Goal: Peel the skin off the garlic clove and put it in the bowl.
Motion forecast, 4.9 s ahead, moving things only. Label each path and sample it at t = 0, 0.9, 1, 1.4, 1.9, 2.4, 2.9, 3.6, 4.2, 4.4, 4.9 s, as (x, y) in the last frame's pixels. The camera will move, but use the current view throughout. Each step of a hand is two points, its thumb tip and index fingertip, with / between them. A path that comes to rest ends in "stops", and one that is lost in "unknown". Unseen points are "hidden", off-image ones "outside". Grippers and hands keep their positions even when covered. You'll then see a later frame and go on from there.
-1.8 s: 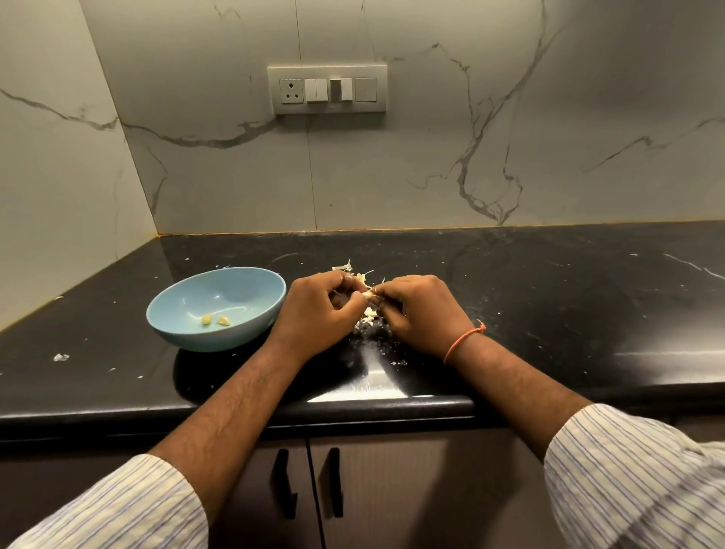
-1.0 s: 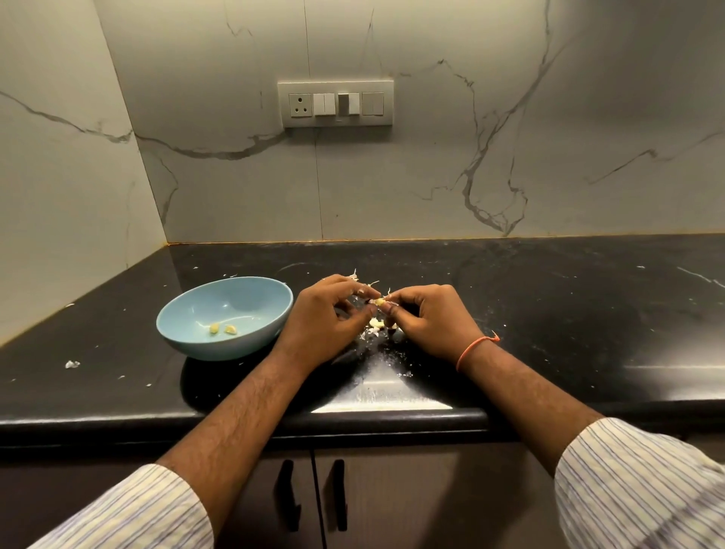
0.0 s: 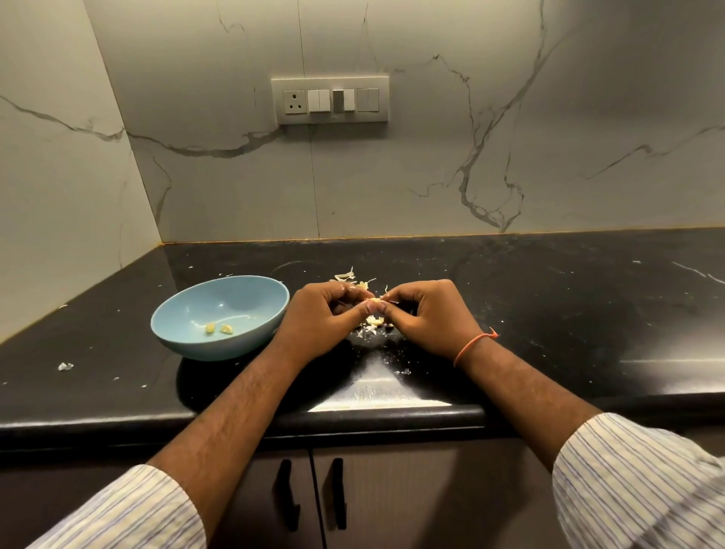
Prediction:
small garlic clove: (376, 301) (379, 302) (378, 301) (376, 302) (371, 294) (376, 296) (376, 297) (375, 295) (380, 284) (374, 288) (377, 299)
left hand: (375, 305)/(372, 296) (374, 305)/(373, 292) (375, 305)/(374, 292) (372, 303)/(371, 288) (367, 299)/(366, 285) (375, 307)/(371, 289) (370, 301)/(370, 292) (364, 297)/(373, 302) (370, 301)/(374, 301) (361, 285)/(360, 285) (371, 304)/(371, 300)
right hand: (376, 305)/(378, 304) (379, 301)/(379, 307) (378, 301)/(378, 307) (380, 302)/(380, 308) (388, 297)/(382, 286) (377, 305)/(376, 293) (378, 308)/(381, 290) (379, 300)/(375, 305) (382, 285)/(380, 285) (381, 289)/(380, 290) (377, 303)/(380, 304)

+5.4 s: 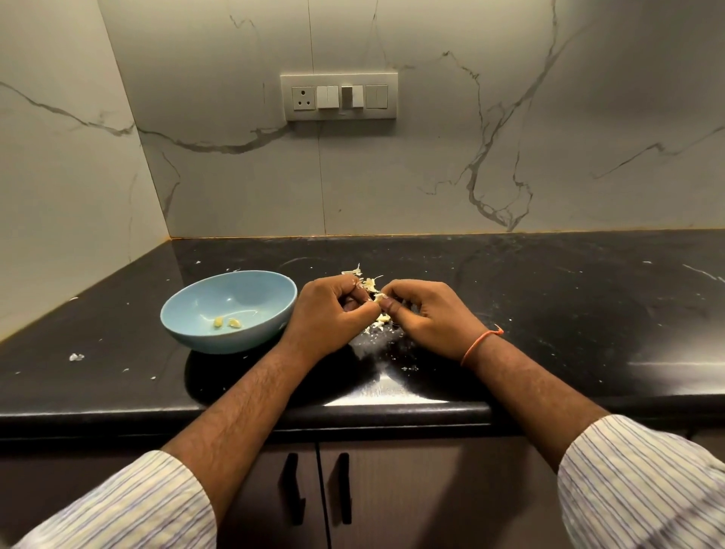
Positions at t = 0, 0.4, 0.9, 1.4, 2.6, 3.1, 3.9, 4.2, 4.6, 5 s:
small garlic clove: (379, 297) (383, 292) (383, 293) (382, 296) (377, 298) (379, 297) (361, 277) (280, 281) (272, 299) (265, 317)
left hand: (374, 303)/(364, 310) (375, 293)/(379, 286) (367, 289)/(368, 283) (383, 300)/(382, 288) (373, 299)/(369, 307) (375, 297)/(375, 305) (352, 281)/(355, 272) (253, 278)/(252, 272) (263, 276)/(262, 274) (358, 299)/(371, 294)
right hand: (383, 300)/(381, 309) (388, 296)/(385, 302) (388, 296)/(385, 296) (386, 299)/(386, 306) (381, 300)/(382, 309) (386, 294)/(383, 307) (358, 287)/(363, 283) (278, 291)/(280, 281) (303, 276)/(302, 275) (411, 292)/(413, 289)

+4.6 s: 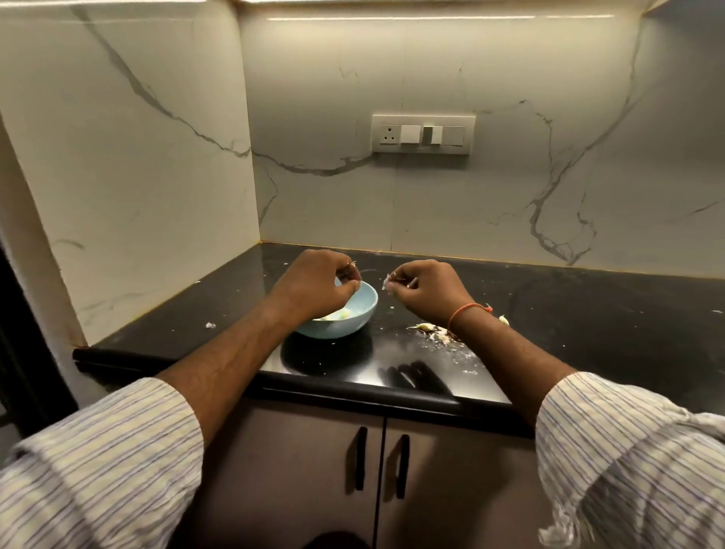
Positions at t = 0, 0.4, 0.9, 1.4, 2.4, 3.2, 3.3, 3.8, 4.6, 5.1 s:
small garlic clove: (357, 300) (349, 314) stops
garlic clove with papery skin: (503, 320) (503, 320) (503, 320) (503, 320) (503, 320) (451, 301) (449, 302) (452, 310) (447, 315) (447, 315)
left hand: (358, 280)/(357, 278) (429, 309)/(440, 307) (424, 309)/(432, 306) (448, 314)/(449, 305) (442, 308)/(441, 305) (448, 304)/(448, 295) (444, 302)/(444, 294) (445, 312)/(447, 304) (444, 316)/(440, 317) (444, 318)/(438, 319)
right hand: (388, 284)/(386, 283) (476, 309)/(477, 306) (476, 334)/(479, 329) (456, 313)/(457, 303) (487, 307)/(488, 302) (449, 306)/(450, 309) (445, 316)/(447, 309) (451, 310)/(454, 310) (447, 317)/(450, 322) (445, 320)/(446, 318)

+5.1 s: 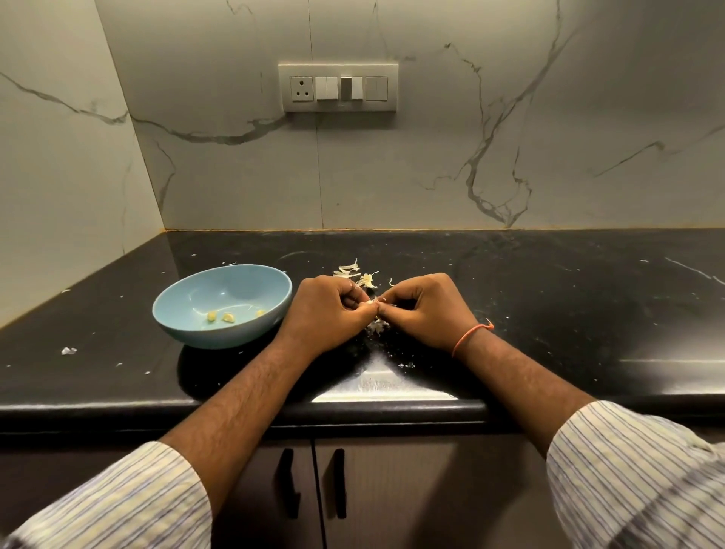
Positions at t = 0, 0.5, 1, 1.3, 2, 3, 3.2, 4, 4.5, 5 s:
garlic clove with papery skin: (375, 301) (377, 293) (378, 293) (377, 294) (378, 296) (375, 293) (376, 293) (376, 293) (373, 288) (377, 287)
left hand: (374, 304)/(368, 305) (376, 297)/(374, 294) (372, 298)/(373, 291) (373, 295)/(370, 294) (375, 298)/(368, 299) (376, 294)/(365, 304) (377, 294)/(366, 316) (367, 297)/(365, 316) (374, 291)/(374, 311) (372, 289)/(375, 298)
right hand: (376, 306)/(376, 304) (379, 297)/(383, 292) (382, 294)/(383, 288) (381, 294)/(385, 290) (379, 298)/(385, 295) (380, 294)/(381, 292) (380, 296)/(381, 292) (381, 293)/(382, 290) (382, 291)/(383, 284) (385, 288)/(386, 282)

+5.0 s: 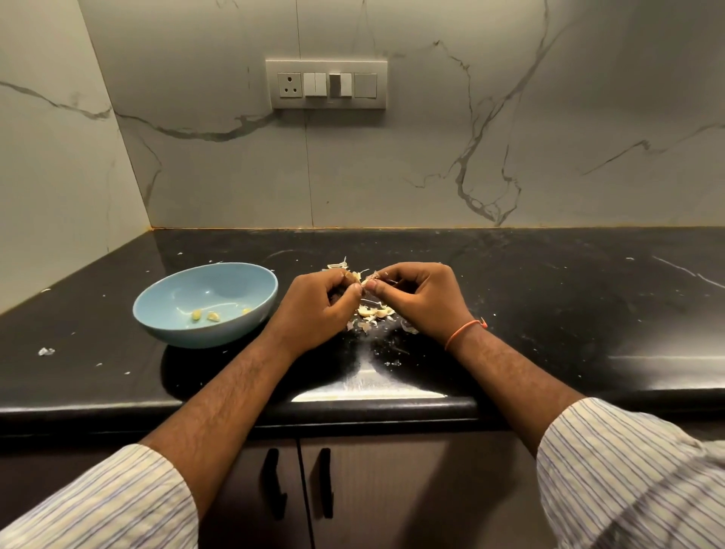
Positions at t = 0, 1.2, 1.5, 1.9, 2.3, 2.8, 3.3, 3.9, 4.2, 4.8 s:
left hand: (358, 287)/(362, 296) (352, 279)/(355, 279) (365, 292)/(365, 285) (363, 289)/(362, 284) (359, 289)/(358, 283) (354, 289)/(358, 284) (357, 293)/(359, 290) (358, 296)/(357, 296) (360, 290)/(358, 286) (359, 291)/(360, 294)

